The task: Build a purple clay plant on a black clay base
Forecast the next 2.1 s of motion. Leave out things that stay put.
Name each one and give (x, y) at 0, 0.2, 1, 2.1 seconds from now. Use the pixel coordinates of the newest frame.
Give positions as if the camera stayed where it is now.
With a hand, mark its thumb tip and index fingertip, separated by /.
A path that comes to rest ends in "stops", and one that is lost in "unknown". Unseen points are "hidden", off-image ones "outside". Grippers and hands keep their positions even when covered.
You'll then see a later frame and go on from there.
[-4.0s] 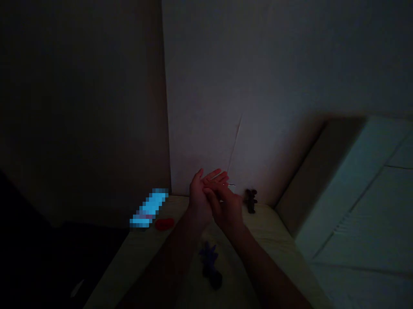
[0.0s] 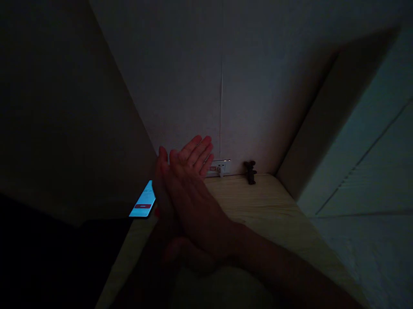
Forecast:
small purple clay piece: hidden hidden (232, 168) (206, 167)
right hand: (142, 247)/(159, 163) (218, 181)/(216, 119) (277, 125)/(251, 122) (205, 172)/(198, 167)

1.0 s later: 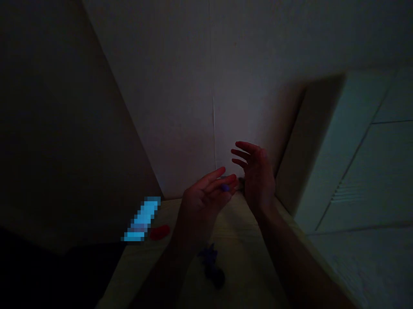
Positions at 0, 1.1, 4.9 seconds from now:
small purple clay piece: (225, 188) (200, 188) hidden
left hand: (235, 189)/(226, 169) (182, 173)/(196, 162) (176, 166)/(201, 156)
right hand: (260, 149)/(239, 145) (199, 193)/(192, 189) (149, 292)/(147, 207)

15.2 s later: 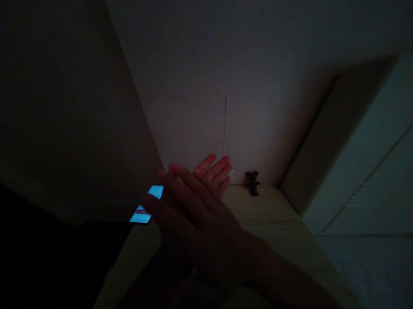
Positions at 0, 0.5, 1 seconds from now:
right hand: (155, 288)/(148, 198) (229, 179)/(225, 132) (251, 151)/(249, 127)

